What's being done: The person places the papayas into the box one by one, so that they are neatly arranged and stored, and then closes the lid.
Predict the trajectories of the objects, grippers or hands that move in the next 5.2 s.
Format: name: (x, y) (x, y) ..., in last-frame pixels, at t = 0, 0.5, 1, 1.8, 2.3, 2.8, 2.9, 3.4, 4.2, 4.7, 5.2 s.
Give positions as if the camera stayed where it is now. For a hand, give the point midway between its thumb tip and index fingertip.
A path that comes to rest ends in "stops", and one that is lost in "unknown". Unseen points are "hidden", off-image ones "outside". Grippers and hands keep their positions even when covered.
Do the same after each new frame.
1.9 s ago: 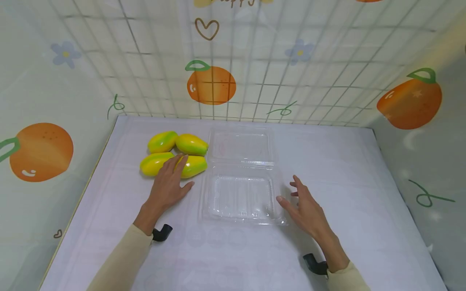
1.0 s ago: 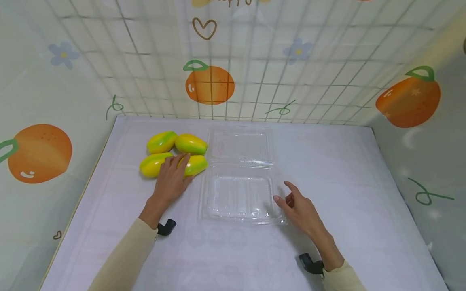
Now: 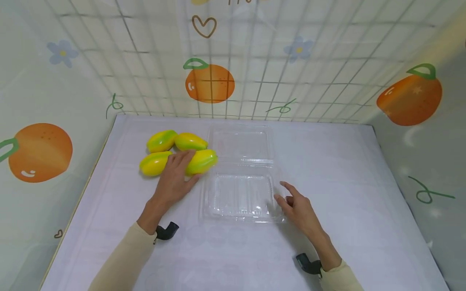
yellow-green papaya: (199, 162) (216, 167) (233, 169) (259, 172) (264, 173) (267, 175) (267, 176) (265, 179) stops
left hand: (214, 164) (230, 167) (245, 169) (270, 172) (274, 172) (278, 175) (278, 176) (275, 178) (276, 179) (280, 178) (272, 172)

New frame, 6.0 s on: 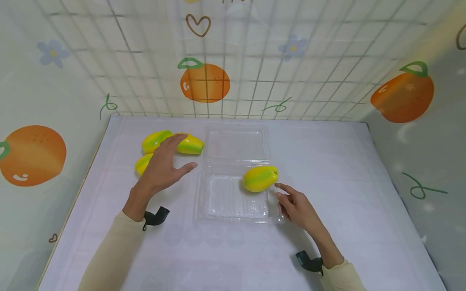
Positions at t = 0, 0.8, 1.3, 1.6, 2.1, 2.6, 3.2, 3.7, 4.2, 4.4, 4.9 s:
yellow-green papaya: (148, 164) (148, 164) (155, 163) (155, 163) (156, 165) (156, 159) (164, 159) (187, 163) (201, 166) (204, 167) (218, 171)
left hand: (209, 151) (182, 152) (179, 154) (179, 156) (179, 161) (178, 156) (185, 156) (207, 161) (221, 164) (225, 166) (237, 171)

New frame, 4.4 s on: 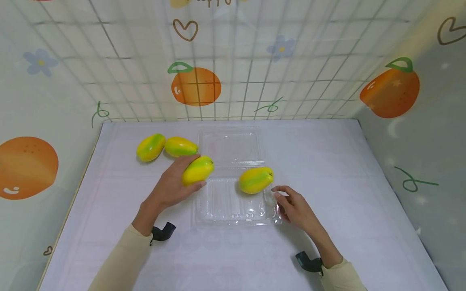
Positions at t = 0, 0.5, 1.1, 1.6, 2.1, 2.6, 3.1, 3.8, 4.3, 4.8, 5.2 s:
yellow-green papaya: (197, 171) (212, 174) (236, 185) (251, 196) (255, 202) (258, 205) stops
left hand: (219, 168) (232, 172) (255, 184) (270, 194) (274, 199) (276, 203) (275, 202) (243, 175) (220, 157) (210, 150) (206, 149)

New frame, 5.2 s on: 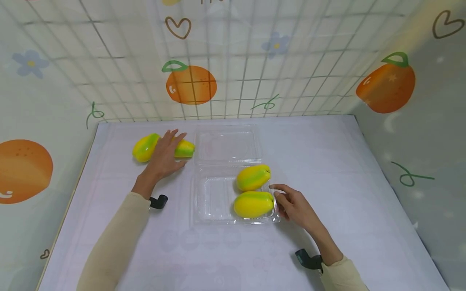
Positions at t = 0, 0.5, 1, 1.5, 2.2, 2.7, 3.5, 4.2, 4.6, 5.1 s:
yellow-green papaya: (179, 147) (179, 147) (178, 146) (179, 141) (195, 147) (211, 160) (221, 174) stops
left hand: (203, 148) (201, 148) (200, 146) (199, 142) (215, 148) (230, 159) (240, 173) stops

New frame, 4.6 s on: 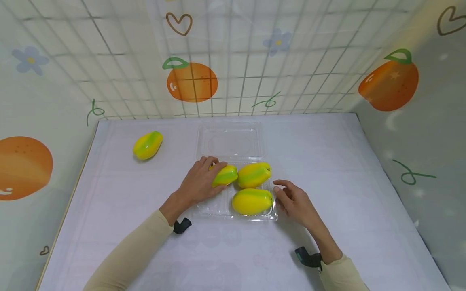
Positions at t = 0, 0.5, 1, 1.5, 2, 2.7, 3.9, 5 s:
left hand: (241, 174) (240, 174) (239, 172) (238, 168) (230, 167) (229, 169) (212, 165) (167, 140)
right hand: (286, 184) (282, 166) (279, 168) (276, 173) (276, 173) (282, 169) (286, 183) (287, 184)

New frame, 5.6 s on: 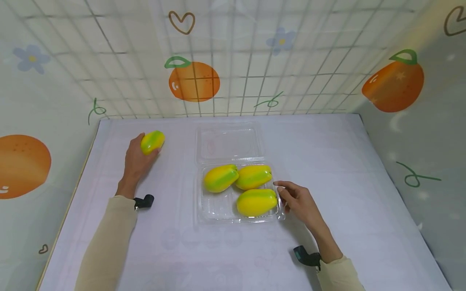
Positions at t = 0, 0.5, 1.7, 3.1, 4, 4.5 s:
yellow-green papaya: (151, 143) (161, 142) (219, 185) (223, 202) stops
left hand: (169, 142) (179, 141) (235, 185) (223, 190) (215, 201) (215, 200)

